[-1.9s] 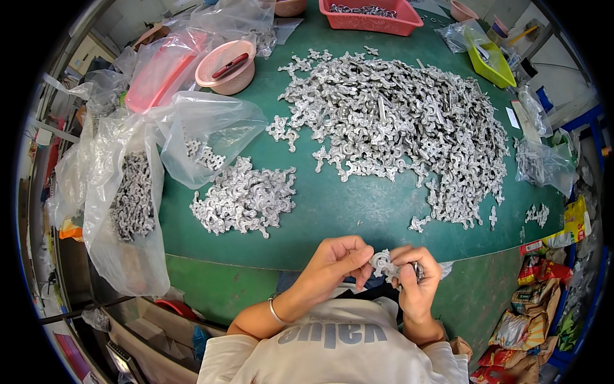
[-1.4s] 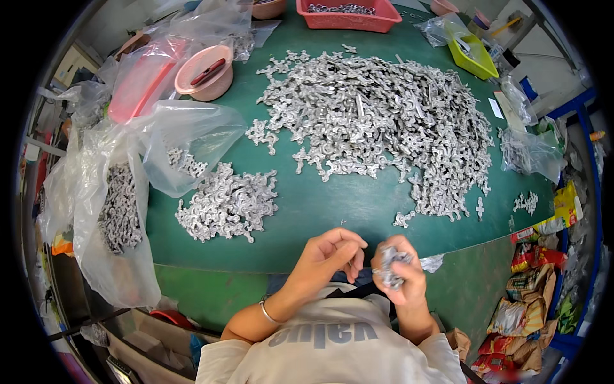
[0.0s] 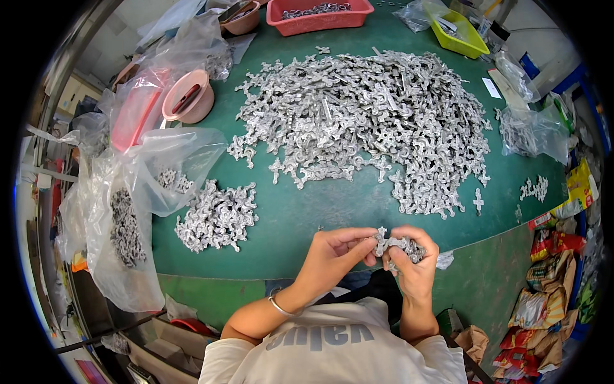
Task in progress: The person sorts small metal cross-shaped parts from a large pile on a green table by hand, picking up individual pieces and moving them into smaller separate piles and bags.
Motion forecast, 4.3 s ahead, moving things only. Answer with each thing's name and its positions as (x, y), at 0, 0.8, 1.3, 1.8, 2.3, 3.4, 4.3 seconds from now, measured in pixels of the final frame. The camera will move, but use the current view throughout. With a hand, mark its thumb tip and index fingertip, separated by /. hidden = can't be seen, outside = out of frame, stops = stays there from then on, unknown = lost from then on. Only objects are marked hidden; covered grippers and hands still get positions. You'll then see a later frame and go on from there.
handful of grey metal parts: (413, 252) (402, 260) (403, 264) (403, 250) (432, 290) hidden hidden
grey metal cross-shaped part: (385, 242) (375, 247) (375, 250) (229, 208) hidden hidden hidden
left hand: (371, 245)/(378, 232) (361, 247)/(366, 254) (360, 247)/(367, 253) (219, 214)/(223, 218) (207, 213)/(201, 213) (257, 211)/(252, 199) (324, 161)/(315, 140)
right hand: (389, 249)/(393, 236) (392, 246)/(391, 253) (394, 249)/(391, 255) (407, 227)/(394, 219) (430, 286)/(427, 281) (435, 247)/(437, 242) (329, 136)/(334, 121)

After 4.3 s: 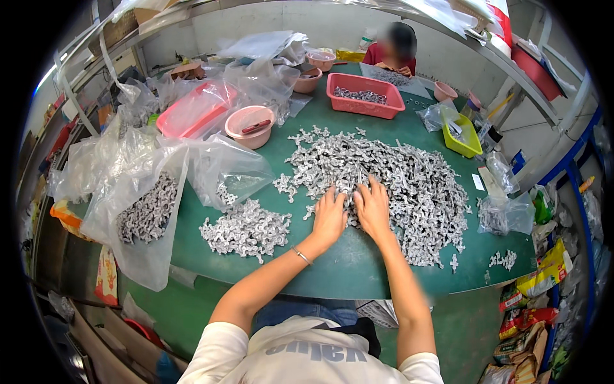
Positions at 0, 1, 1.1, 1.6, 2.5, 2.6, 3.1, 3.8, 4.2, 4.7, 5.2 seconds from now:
thin straight metal piece: hidden hidden hidden hidden hidden hidden (387, 196) (477, 266) hidden hidden hidden
left hand: (345, 214)/(344, 197) (330, 264)/(341, 250) (330, 262)/(340, 244) (330, 259)/(326, 232) (330, 265)/(334, 244) (330, 265)/(334, 243) (329, 263)/(330, 242) (323, 265)/(327, 243) (323, 264)/(326, 244) (326, 266)/(329, 243) (331, 267)/(334, 246)
right hand: (356, 196)/(362, 186) (367, 210)/(369, 206) (380, 206)/(380, 204) (371, 229)/(373, 220) (378, 208)/(382, 201) (379, 210)/(383, 202) (392, 193)/(394, 198) (485, 262)/(479, 259) (539, 222)/(536, 223) (537, 215)/(539, 211) (386, 256)/(390, 244)

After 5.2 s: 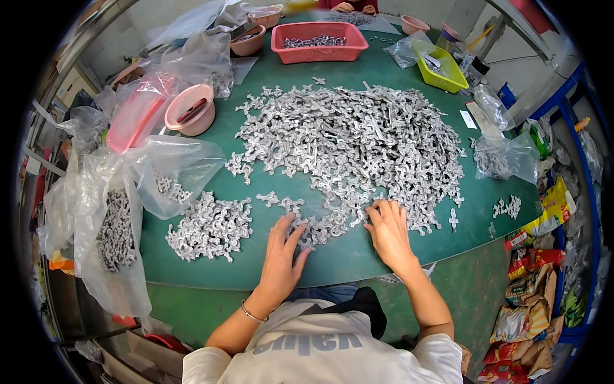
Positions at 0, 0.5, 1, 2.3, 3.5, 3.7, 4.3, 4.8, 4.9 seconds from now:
grey metal cross-shaped part: hidden (348, 256) (337, 268) (338, 271) (326, 254) (327, 258) (233, 220) hidden hidden
left hand: (306, 251)/(303, 228) (325, 273)/(325, 245) (322, 278)/(325, 268) (310, 269)/(327, 267) (314, 267)/(315, 242) (315, 268)/(317, 247) (232, 236)/(226, 222) (277, 250)/(273, 229) (306, 259)/(306, 237)
right hand: (369, 225)/(371, 211) (352, 260)/(359, 247) (346, 273)/(345, 259) (356, 259)/(351, 263) (348, 245)/(342, 250) (348, 251)/(342, 249) (357, 229)/(362, 214) (368, 225)/(364, 226) (363, 231)/(358, 232)

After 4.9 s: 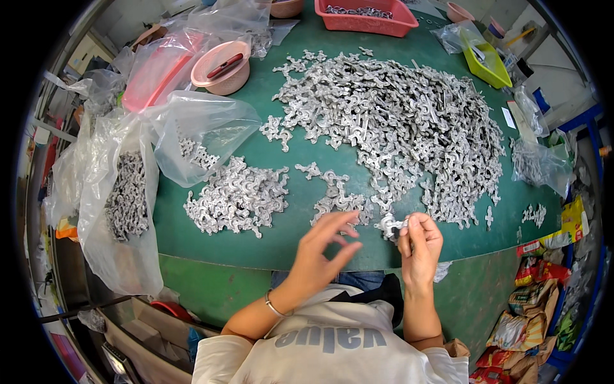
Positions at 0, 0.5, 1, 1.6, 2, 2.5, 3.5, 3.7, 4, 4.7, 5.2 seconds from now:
grey metal cross-shaped part: (391, 224) (382, 241) (381, 249) (383, 250) (434, 250) (421, 259) (416, 276) (419, 273) (421, 275) (423, 278) (421, 262)
grey metal cross-shaped part: (387, 232) (387, 232) (387, 232) (387, 232) (387, 232) (398, 242) (389, 272) (388, 268) (389, 270) (395, 274) (362, 252)
left hand: (352, 242)/(356, 217) (363, 246)/(369, 235) (362, 245)/(366, 253) (365, 248)/(370, 251) (362, 248)/(369, 238) (369, 255)/(374, 231) (375, 263)/(374, 263) (373, 255)/(373, 267) (373, 255)/(373, 267) (381, 255)/(380, 270) (349, 230)/(347, 247)
right hand: (414, 218)/(408, 218) (396, 244)/(394, 234) (400, 246)/(394, 245) (405, 245)/(397, 245) (439, 226)/(432, 224) (401, 248)/(399, 249) (398, 273)/(394, 265) (402, 265)/(398, 264) (405, 266)/(399, 265) (412, 276)/(408, 270) (410, 251)/(406, 237)

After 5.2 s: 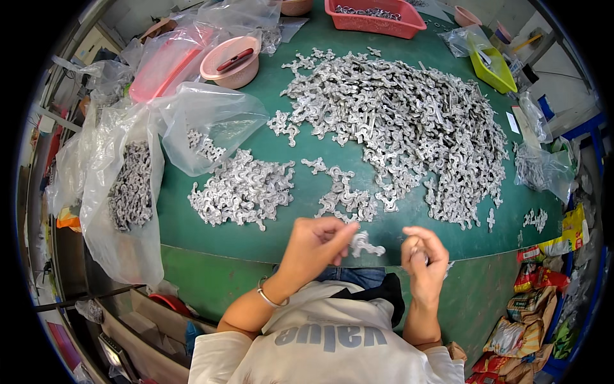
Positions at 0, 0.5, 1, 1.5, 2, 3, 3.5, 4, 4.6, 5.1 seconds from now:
grey metal cross-shaped part: (422, 258) (428, 281) (419, 292) (422, 296) (434, 293) (434, 301) (431, 303) (430, 301) (429, 287) (436, 250)
grey metal cross-shaped part: (365, 245) (397, 259) (394, 271) (397, 271) (410, 269) (415, 275) (413, 278) (412, 277) (405, 265) (332, 212)
left hand: (352, 224)/(350, 242) (402, 230)/(384, 253) (408, 232)/(385, 261) (407, 235)/(391, 264) (406, 247)/(407, 259) (406, 267)/(414, 263) (405, 262)/(413, 268) (405, 255)/(411, 268) (394, 245)/(401, 259) (314, 201)/(321, 205)
right hand: (411, 248)/(408, 234) (400, 279)/(414, 270) (391, 291)/(409, 282) (400, 294)/(416, 283) (415, 289)/(425, 276) (411, 297)/(425, 285) (409, 300)/(423, 289) (408, 296)/(421, 287) (413, 287)/(420, 276) (413, 239)/(423, 226)

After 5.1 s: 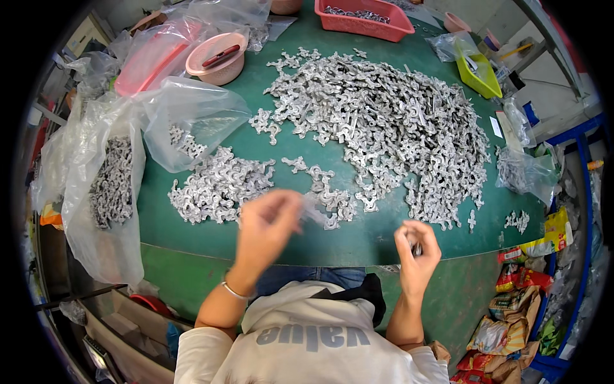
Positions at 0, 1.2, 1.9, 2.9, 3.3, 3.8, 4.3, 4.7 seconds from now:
grey metal cross-shaped part: (416, 250) (380, 219) (384, 267) (401, 280) (403, 285) (409, 295) (411, 304) (412, 305)
grey metal cross-shaped part: hidden (349, 254) (353, 253) (367, 267) (370, 270) (383, 277) (392, 281) (392, 282)
left hand: (294, 200)/(301, 204) (326, 234)/(332, 218) (347, 260)/(354, 244) (350, 268)/(359, 259) (354, 270)/(361, 262) (369, 273)/(381, 265) (379, 277)/(393, 271) (379, 277)/(393, 271)
right hand: (393, 239)/(403, 226) (367, 195)/(369, 191) (362, 257)/(367, 247) (385, 272)/(381, 268) (387, 279)/(386, 273) (386, 301)/(397, 284) (388, 315)/(403, 294) (391, 316)/(405, 295)

